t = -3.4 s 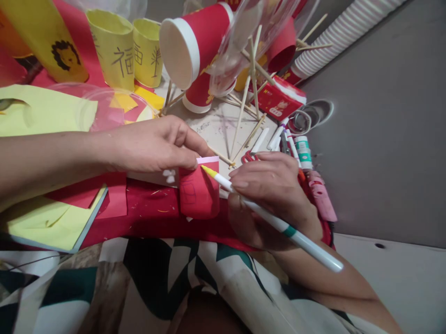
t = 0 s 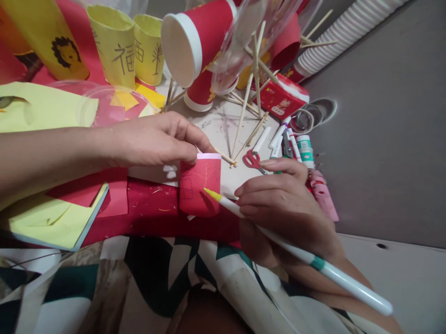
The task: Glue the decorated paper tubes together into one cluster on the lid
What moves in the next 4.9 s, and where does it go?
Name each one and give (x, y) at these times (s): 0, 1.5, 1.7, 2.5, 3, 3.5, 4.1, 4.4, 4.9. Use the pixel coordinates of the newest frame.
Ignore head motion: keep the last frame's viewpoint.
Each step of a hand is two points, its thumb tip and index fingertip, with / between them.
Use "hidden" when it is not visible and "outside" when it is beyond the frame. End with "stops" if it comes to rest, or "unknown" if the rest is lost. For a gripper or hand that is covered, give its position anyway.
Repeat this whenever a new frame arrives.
white marker with yellow tip and green band: (294, 250) hidden (296, 178) (290, 118) (299, 134) (321, 136) hidden (409, 185) (343, 180)
small white marker cap: (191, 217) (191, 217) (191, 217) (191, 217) (194, 212) (218, 229) (228, 194) (228, 186) (228, 188)
red paper tube with white rim: (200, 186) (198, 170) (198, 168) (197, 160) (206, 149) stops
left hand: (200, 160)/(216, 169) (189, 142)/(211, 156) (189, 140)/(209, 152) (202, 159)/(237, 162) (194, 220)/(182, 208) (220, 234)/(204, 232) (230, 205)/(229, 197) (232, 198)/(226, 194) (228, 199)/(230, 197)

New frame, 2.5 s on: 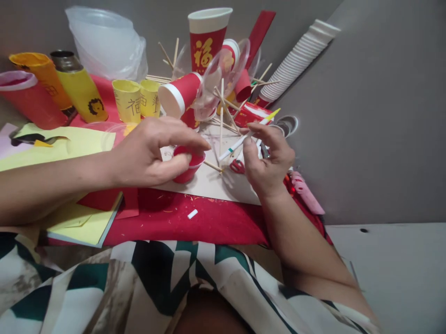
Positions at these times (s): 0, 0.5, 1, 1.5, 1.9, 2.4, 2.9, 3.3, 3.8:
white marker with yellow tip and green band: (249, 135) (251, 143) (254, 143) (337, 156) (293, 162) (271, 166) (254, 172) (316, 127) hidden
small white marker cap: (192, 213) (195, 213) (211, 216) (212, 186) (212, 181) (212, 183) (209, 190) (256, 160) hidden
left hand: (190, 162)/(211, 162) (195, 220)/(185, 211) (213, 220)/(202, 221) (214, 193)/(214, 190) (215, 189)/(213, 188) (213, 190)/(215, 190) (209, 194)/(211, 199) (210, 188)/(225, 174) (190, 154)/(214, 124)
right hand: (244, 143)/(243, 127) (241, 151)/(245, 138) (240, 167)/(254, 136) (313, 153)/(279, 153) (272, 160)/(258, 168) (251, 165)/(242, 171) (229, 177)/(228, 183) (302, 122)/(276, 139) (260, 131)/(266, 129)

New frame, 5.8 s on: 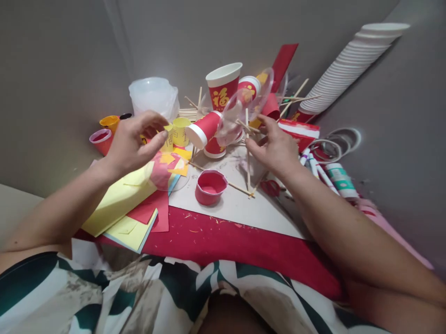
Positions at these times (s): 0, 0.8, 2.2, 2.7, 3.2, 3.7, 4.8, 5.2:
red paper tube with white rim: (210, 187) (210, 187) (255, 176) (248, 192) (232, 190) (228, 188) (227, 192) (227, 198)
clear round plastic lid: (169, 170) hidden (192, 192) (218, 221) stops
right hand: (246, 140)/(255, 116) (282, 177)/(281, 164) (273, 182)/(272, 192) (273, 183)/(274, 200) (247, 178)/(250, 193) (240, 178)/(236, 173) (223, 218)/(235, 169) (224, 218)/(233, 174)

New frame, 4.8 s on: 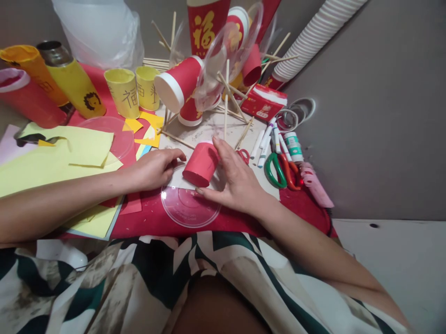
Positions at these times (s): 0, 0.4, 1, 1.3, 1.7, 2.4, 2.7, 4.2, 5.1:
left hand: (173, 170)/(184, 164) (173, 171)/(185, 163) (175, 159)/(185, 153) (179, 155)/(186, 151) (173, 174)/(177, 170) (176, 166)/(178, 164) (204, 148)/(205, 146) (196, 147)/(203, 144) (193, 140)/(199, 138)
right hand: (197, 192)/(211, 136) (199, 191)/(210, 142) (197, 195)/(207, 145) (208, 198)/(224, 143) (225, 190)/(222, 172) (225, 188)/(220, 172) (226, 188)/(220, 173) (223, 178)/(215, 167) (222, 180)/(218, 168)

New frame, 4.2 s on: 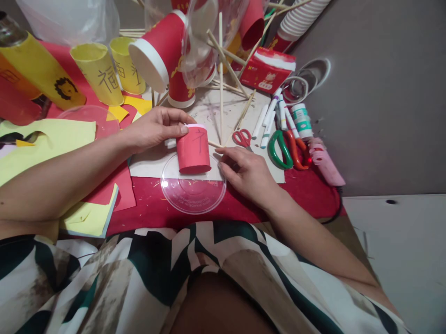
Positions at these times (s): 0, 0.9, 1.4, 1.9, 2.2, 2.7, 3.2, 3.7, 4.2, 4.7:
yellow paper tube with 福 character: (99, 74) (99, 74) (96, 80) (78, 66) (143, 175) (164, 180) (165, 178) (162, 172) (163, 164) (162, 161)
left hand: (188, 132)/(196, 129) (183, 124)/(190, 122) (78, 68)/(71, 48) (65, 62)/(56, 65) (126, 177)/(120, 180) (153, 182)/(151, 187) (157, 182)/(154, 178) (152, 174)/(148, 175) (153, 163)/(148, 165) (155, 170)/(156, 161)
right hand: (221, 164)/(212, 153) (219, 167)/(215, 154) (220, 167)/(216, 155) (223, 162)/(219, 152) (223, 164)/(218, 153) (225, 162)/(220, 151) (226, 162)/(218, 152) (214, 177)/(220, 127) (210, 169)/(194, 122) (213, 173)/(195, 127)

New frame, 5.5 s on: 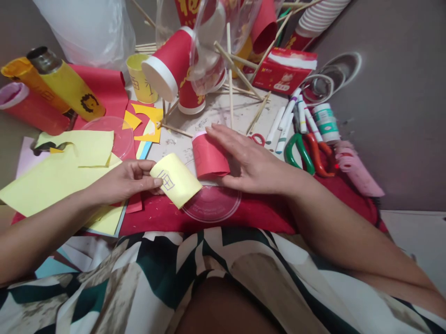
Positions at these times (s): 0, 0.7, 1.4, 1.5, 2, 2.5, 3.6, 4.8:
yellow paper tube with 福 character: (176, 180) (177, 179) (164, 188) stops
yellow paper tube with tree drawing: (141, 79) (141, 79) (141, 79) (141, 79) (111, 73) (239, 208) (264, 176) (231, 180)
left hand: (168, 183)/(172, 180) (172, 185)/(173, 174) (133, 128)/(131, 117) (126, 100)/(122, 79) (110, 77)/(106, 87) (247, 196)/(223, 184) (203, 142)/(203, 137) (196, 139)/(197, 138)
right hand: (222, 178)/(204, 132) (219, 179)/(205, 134) (224, 184)/(214, 136) (226, 183)/(215, 134) (233, 167)/(224, 122) unknown

